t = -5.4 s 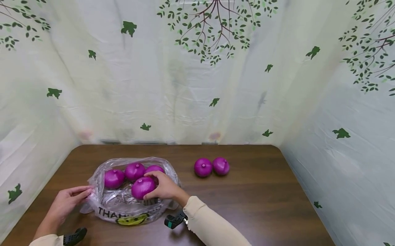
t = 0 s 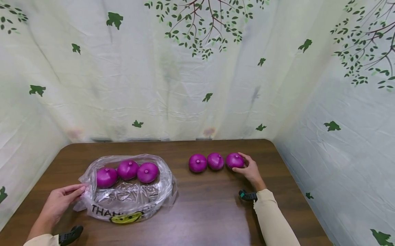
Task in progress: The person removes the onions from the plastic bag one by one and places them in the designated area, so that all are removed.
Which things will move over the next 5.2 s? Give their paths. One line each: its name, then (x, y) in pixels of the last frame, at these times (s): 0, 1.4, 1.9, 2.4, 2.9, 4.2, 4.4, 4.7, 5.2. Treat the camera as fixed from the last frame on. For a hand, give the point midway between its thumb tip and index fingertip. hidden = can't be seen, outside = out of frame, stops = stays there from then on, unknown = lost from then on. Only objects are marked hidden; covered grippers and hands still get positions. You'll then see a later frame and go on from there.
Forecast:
right hand: (229, 161) (229, 162) (228, 161) (231, 157) (221, 153) (184, 155) (177, 156) (166, 160) (150, 168)

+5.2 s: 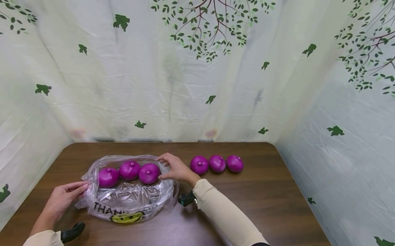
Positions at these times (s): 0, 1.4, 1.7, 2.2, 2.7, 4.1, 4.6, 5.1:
purple onion: (149, 174) (146, 177) (147, 177) (147, 176) (153, 174) (186, 175) (193, 178) (198, 182)
right hand: (152, 169) (141, 178) (141, 177) (141, 176) (148, 174) (181, 175) (189, 178) (193, 182)

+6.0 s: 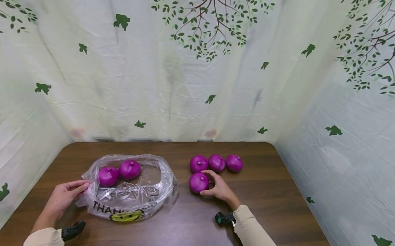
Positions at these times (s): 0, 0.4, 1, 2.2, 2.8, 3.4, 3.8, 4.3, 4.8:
right hand: (195, 182) (196, 182) (196, 181) (194, 171) (176, 167) (155, 165) (145, 167) (135, 169) (126, 171)

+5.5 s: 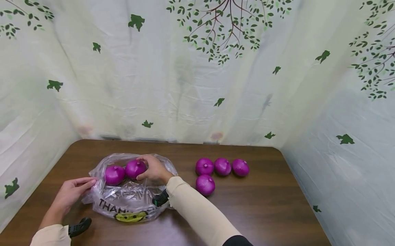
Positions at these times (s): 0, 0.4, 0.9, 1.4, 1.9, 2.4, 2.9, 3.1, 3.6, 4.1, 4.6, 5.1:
purple onion: (136, 169) (136, 170) (135, 171) (134, 173) (134, 174) (139, 174) (143, 178) (146, 179) (152, 178) (162, 177) (172, 173) (182, 172)
right hand: (131, 169) (131, 169) (130, 171) (129, 172) (129, 174) (133, 174) (138, 177) (140, 178) (147, 178) (157, 176) (167, 172) (177, 171)

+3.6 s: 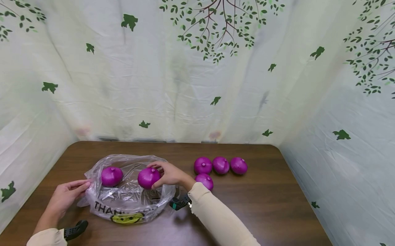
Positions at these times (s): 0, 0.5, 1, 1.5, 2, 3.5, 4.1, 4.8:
purple onion: (149, 178) (159, 177) (169, 172) (179, 172) (190, 172) (215, 171) (221, 174) (223, 178)
right hand: (144, 178) (155, 176) (164, 172) (174, 171) (184, 171) (209, 170) (215, 173) (218, 176)

